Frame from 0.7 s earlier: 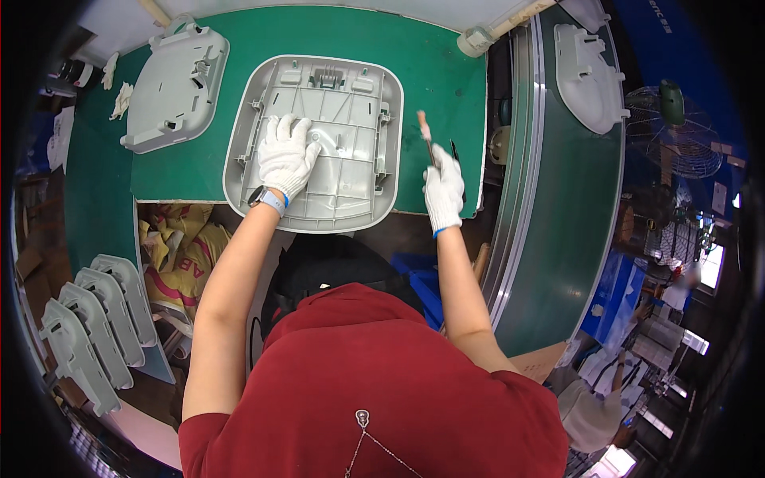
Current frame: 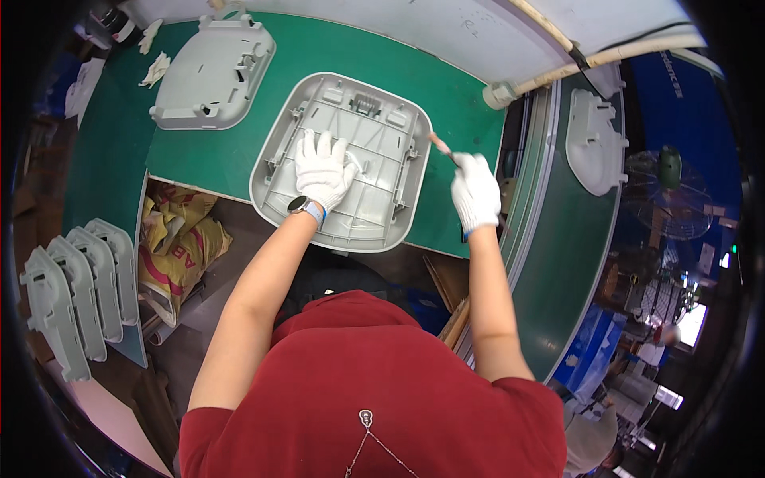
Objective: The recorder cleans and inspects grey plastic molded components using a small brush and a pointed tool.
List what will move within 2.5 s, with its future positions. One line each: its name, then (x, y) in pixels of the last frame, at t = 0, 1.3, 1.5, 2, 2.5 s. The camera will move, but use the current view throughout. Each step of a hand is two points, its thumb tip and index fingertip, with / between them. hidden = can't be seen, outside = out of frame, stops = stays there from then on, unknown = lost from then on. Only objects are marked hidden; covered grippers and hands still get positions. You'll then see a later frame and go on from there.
grey plastic molded component: (343, 163) (344, 163) (335, 161) (352, 151) (294, 175)
small brush: (445, 148) (354, 101) (406, 99) (421, 135) (435, 174)
left hand: (350, 167)/(340, 141) (340, 250)/(346, 214) (334, 246)/(343, 214) (358, 216)/(360, 206) (196, 221)/(207, 210)
right hand: (460, 172)/(453, 161) (368, 123)/(364, 111) (417, 139)/(416, 116) (451, 200)/(465, 179) (404, 173)/(400, 152)

